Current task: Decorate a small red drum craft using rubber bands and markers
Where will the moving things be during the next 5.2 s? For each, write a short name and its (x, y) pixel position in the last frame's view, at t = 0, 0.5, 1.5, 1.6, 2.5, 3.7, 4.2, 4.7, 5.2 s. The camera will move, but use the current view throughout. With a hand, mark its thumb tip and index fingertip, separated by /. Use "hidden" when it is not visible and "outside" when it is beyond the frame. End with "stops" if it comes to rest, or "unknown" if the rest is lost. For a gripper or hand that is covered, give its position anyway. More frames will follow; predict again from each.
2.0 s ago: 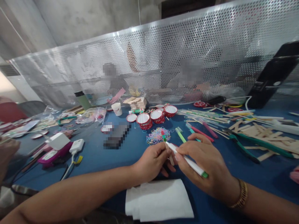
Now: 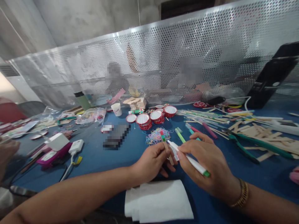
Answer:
white marker with green end: (188, 157) (188, 158) (187, 157) (186, 159) (189, 156) (195, 161) (191, 160) (188, 160) (190, 156)
right hand: (181, 153)/(180, 157) (181, 154)/(180, 157) (180, 154)/(179, 157) (180, 155)/(179, 157) (181, 153)/(173, 147) (186, 155)/(183, 155) (181, 155)/(182, 156) (180, 156)/(180, 156) (181, 153)/(183, 155)

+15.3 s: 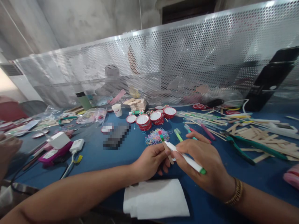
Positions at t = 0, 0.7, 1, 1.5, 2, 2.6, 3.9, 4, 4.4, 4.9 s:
right hand: (178, 153)/(178, 155) (179, 152)/(178, 155) (178, 153)/(173, 150) (181, 153)/(176, 151) (179, 153)/(181, 153) (177, 153)/(177, 155) stops

